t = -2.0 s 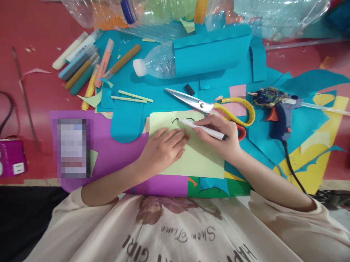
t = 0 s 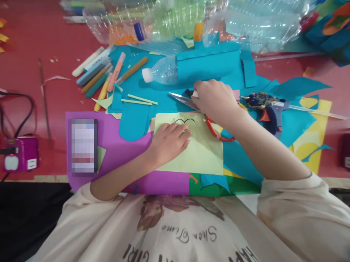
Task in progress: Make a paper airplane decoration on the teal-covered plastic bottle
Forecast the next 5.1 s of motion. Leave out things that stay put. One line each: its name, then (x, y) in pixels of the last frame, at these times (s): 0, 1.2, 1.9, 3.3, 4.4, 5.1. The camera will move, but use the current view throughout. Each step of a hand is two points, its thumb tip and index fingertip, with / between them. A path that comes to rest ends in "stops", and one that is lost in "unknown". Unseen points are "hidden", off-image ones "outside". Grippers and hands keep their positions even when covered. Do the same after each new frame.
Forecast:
white marker pen: (198, 95) (218, 128) (208, 134) (176, 102) stops
black marker cap: (189, 93) (181, 129) (183, 134) (155, 110) stops
small light green rounded paper piece: (190, 124) (190, 124) (190, 124) (190, 124) (193, 137) (196, 139)
left hand: (186, 138)/(187, 135) (183, 132)/(184, 126) (187, 137)/(188, 134) (179, 130)/(182, 143) (196, 141)/(197, 144) (196, 150)/(193, 157)
right hand: (193, 95)/(194, 98) (237, 112)/(224, 127) (210, 131)/(210, 138) (200, 134)/(195, 135) (201, 134)/(198, 128) (205, 129)/(208, 129)

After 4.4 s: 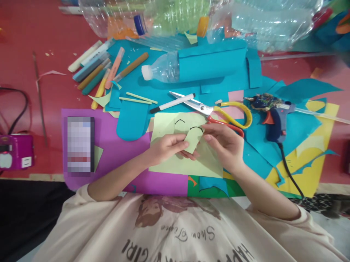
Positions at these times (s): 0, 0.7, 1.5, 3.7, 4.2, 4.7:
red and yellow handled scissors: (210, 111) (210, 111) (210, 111) hidden (215, 155) (218, 154)
small light green rounded paper piece: (193, 139) (196, 141) (196, 142) (186, 123) stops
left hand: (197, 144)/(198, 147) (197, 153)/(192, 159) (200, 153)/(197, 161) (193, 127)/(191, 143) (196, 128)/(196, 142) (193, 131)/(192, 146)
right hand: (202, 136)/(199, 130) (206, 131)/(210, 132) (206, 133)/(208, 130) unknown

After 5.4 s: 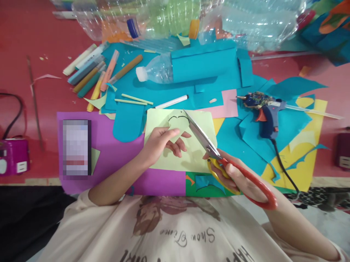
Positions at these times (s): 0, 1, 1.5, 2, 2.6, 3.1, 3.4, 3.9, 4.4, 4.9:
red and yellow handled scissors: (215, 154) (214, 156) (215, 158) (214, 157) (215, 156) (224, 150) (223, 125) (219, 119) stops
small light green rounded paper piece: (181, 125) (176, 126) (172, 127) (172, 128) (170, 123) (166, 119) (180, 132) (185, 128) stops
small light green rounded paper piece: (172, 122) (172, 122) (172, 122) (172, 122) (172, 122) (172, 122) (172, 122) (172, 122) (176, 124) (182, 133)
left hand: (182, 131)/(188, 139) (185, 127)/(187, 139) (181, 130)/(181, 143) (182, 132)/(183, 145) (178, 128)/(179, 141) (172, 124)/(175, 135) (185, 140)/(176, 153) (169, 129)/(167, 119) (175, 123)/(171, 120) (192, 134)/(180, 125)
right hand: (227, 166)/(204, 163) (225, 167)/(202, 165) (228, 171)/(201, 170) (229, 169)/(203, 169) (229, 169)/(205, 168) (221, 163)/(209, 158) (217, 137)/(221, 126) (221, 133)/(223, 120) (189, 127)/(185, 125) (188, 122)/(191, 120)

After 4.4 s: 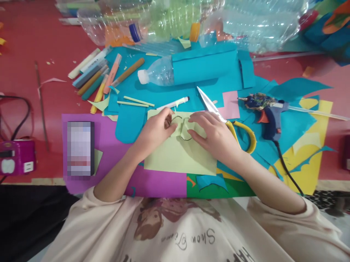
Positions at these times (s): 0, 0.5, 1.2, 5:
small light green rounded paper piece: (177, 125) (182, 134) (177, 128) (178, 128)
left hand: (176, 125)/(173, 122) (193, 136)/(181, 126) (184, 121)/(168, 133) (182, 127)/(176, 140)
right hand: (190, 128)/(186, 126) (189, 124)/(191, 121) (227, 144)/(225, 127) unknown

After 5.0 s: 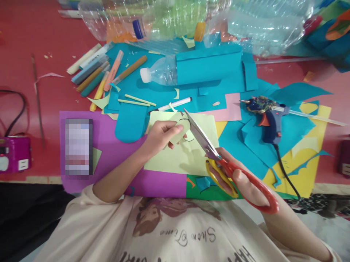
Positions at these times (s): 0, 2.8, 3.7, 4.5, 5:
red and yellow handled scissors: hidden (218, 153) (214, 118) stops
small light green rounded paper piece: (181, 129) (170, 119) (173, 116) (196, 111) (194, 112)
left hand: (185, 128)/(178, 141) (177, 115)/(170, 121) (174, 112)/(168, 116) (189, 129)/(180, 122) (192, 136)/(183, 116)

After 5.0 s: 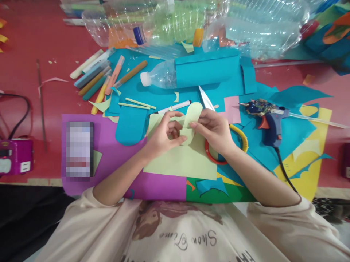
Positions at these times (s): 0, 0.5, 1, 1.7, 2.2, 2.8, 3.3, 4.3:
small light green rounded paper piece: (193, 115) (189, 113) (185, 110) stops
left hand: (191, 139)/(183, 119) (186, 132)/(184, 130) (186, 131)/(188, 122) (185, 127)/(192, 120) (186, 127)/(192, 120) stops
right hand: (190, 122)/(191, 121) (185, 127)/(188, 117) (187, 129)/(188, 115) (186, 127)/(190, 114) (185, 127)/(188, 115) stops

